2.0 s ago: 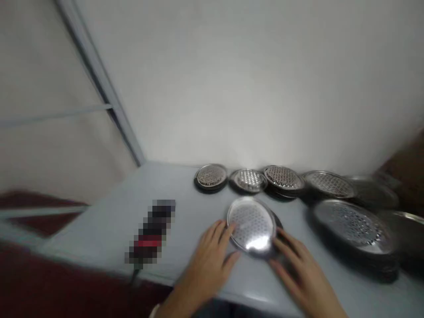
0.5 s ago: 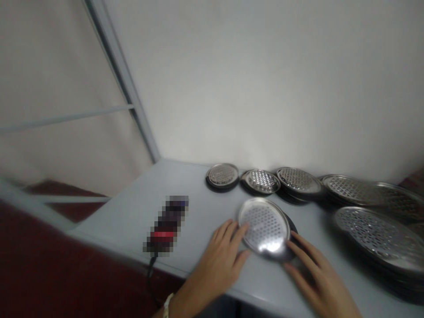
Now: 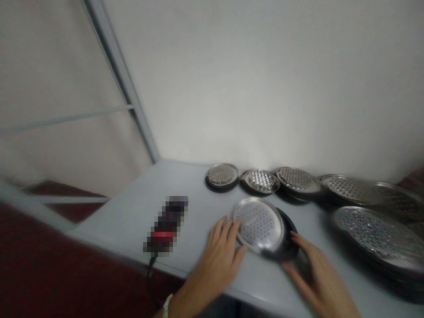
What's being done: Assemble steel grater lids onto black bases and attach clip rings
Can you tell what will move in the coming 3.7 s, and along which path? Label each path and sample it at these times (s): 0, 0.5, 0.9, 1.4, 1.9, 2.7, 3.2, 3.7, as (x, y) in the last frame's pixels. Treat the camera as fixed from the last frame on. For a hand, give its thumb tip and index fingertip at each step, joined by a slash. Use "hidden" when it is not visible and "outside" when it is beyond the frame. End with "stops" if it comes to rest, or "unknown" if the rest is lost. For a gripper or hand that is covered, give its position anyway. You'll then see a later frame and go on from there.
steel grater lid: (258, 224) (231, 217) (227, 212) (225, 212) (222, 213) (221, 211) (245, 189) (270, 212)
black round base: (280, 235) (288, 234) (293, 232) (300, 228) (301, 227) (302, 227) stops
thin perforated disc: (257, 223) (228, 217) (223, 213) (249, 236) (262, 259) stops
left hand: (243, 247)/(241, 223) (225, 226)/(215, 211) (225, 226)/(215, 199) (248, 261)/(252, 218) (207, 198)/(209, 195) (214, 191)/(212, 191) (236, 186)/(231, 186) (252, 214)/(256, 211)
right hand: (287, 265)/(290, 240) (294, 256)/(303, 248) (293, 251)/(307, 232) (308, 250)/(317, 234) (304, 253)/(309, 238) (304, 254)/(305, 239) (307, 252)/(309, 236) (306, 251)/(307, 236)

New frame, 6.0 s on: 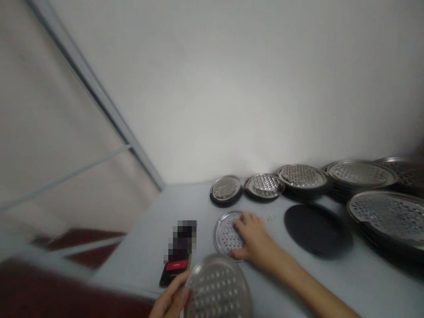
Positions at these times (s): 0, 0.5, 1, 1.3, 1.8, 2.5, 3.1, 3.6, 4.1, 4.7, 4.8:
steel grater lid: hidden (223, 220) (218, 210) (221, 214) (211, 216) (235, 225) (234, 234) (234, 246) (241, 270) (266, 277) (269, 276)
black round base: (317, 231) (317, 231) (317, 231) (317, 231) (317, 231) (317, 231) (317, 231) (317, 231) (312, 228) (305, 291) (306, 291)
right hand: (231, 256)/(233, 229) (232, 252)/(233, 226) (231, 253)/(230, 226) (231, 251)/(226, 221) (236, 240)/(232, 215) (246, 205)/(240, 202) (244, 221)/(241, 216) (242, 224)/(244, 226) (317, 224)/(317, 220) (308, 313)/(302, 285) outside/(297, 266)

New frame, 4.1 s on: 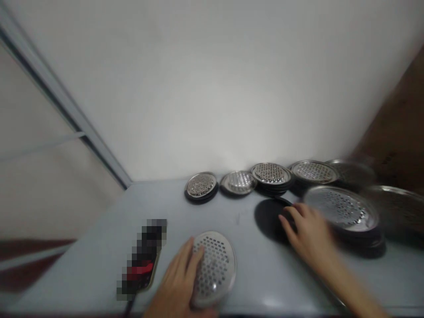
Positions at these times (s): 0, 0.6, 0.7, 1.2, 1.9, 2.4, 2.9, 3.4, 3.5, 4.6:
steel grater lid: (212, 268) (235, 271) (238, 269) (249, 271) hidden hidden hidden hidden hidden hidden
black round base: (277, 221) (268, 278) (269, 278) (270, 277) (273, 227) stops
small wire clip ring: (241, 216) (241, 216) (241, 216) (241, 216) (239, 213) (235, 210) (253, 193) (253, 198) (256, 195) (252, 200)
left hand: (202, 305)/(203, 248) (234, 309)/(221, 247) (239, 314)/(224, 247) outside/(243, 247) (235, 217)/(240, 212) (222, 221)/(233, 214) (253, 199)/(253, 198) (250, 201)/(249, 199) (246, 204)/(247, 204) (245, 204)/(248, 208)
right hand: (281, 217)/(282, 213) (269, 298)/(266, 273) (268, 304)/(263, 256) (274, 317)/(266, 265) (266, 205)/(267, 202) (265, 199)/(263, 201) (249, 190)/(247, 193) (252, 199)/(255, 200) (254, 196)/(256, 196) (255, 196)/(255, 194)

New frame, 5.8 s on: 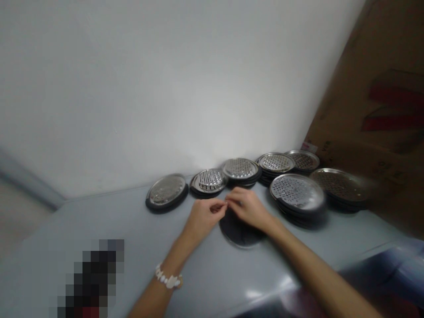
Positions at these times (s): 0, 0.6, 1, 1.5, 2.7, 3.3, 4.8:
small wire clip ring: (226, 203) (227, 202) (226, 201) (225, 203) (224, 202) (226, 202) (248, 234)
left hand: (226, 207)/(230, 208) (225, 207)/(229, 207) (224, 207)/(227, 208) (221, 206)/(225, 209) (224, 200)/(221, 205) (226, 203)/(225, 206) (249, 237)/(248, 239)
right hand: (228, 201)/(224, 206) (229, 200)/(224, 206) (228, 201)/(224, 207) (226, 200)/(225, 203) (223, 198)/(225, 200) (224, 198)/(226, 199) (250, 232)/(251, 236)

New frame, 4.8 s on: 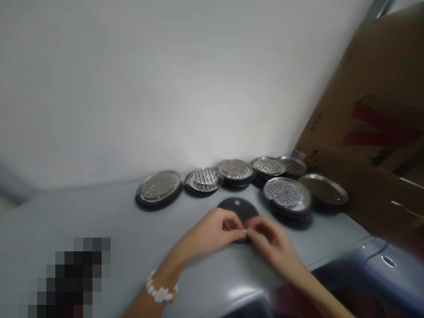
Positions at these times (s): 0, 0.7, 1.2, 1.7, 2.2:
left hand: (247, 235)/(245, 237) (239, 239)/(240, 243) (237, 237)/(235, 240) (240, 236)/(238, 240) (245, 232)/(243, 239)
right hand: (247, 231)/(248, 235) (248, 241)/(245, 245) (247, 239)/(242, 248) (251, 240)/(247, 247) (257, 237)/(253, 244)

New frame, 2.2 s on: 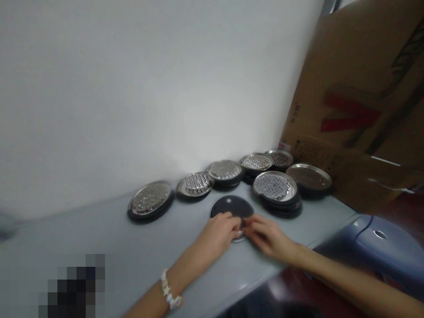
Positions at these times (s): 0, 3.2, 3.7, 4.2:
black round base: (232, 216) (42, 242) stops
steel grater lid: (151, 198) (154, 197) (150, 203) (165, 225)
black round base: (152, 209) (159, 208) (155, 214) (171, 239)
left hand: (237, 230)/(236, 237) (152, 226)/(149, 214) (153, 227)/(153, 218) (162, 262)/(167, 252)

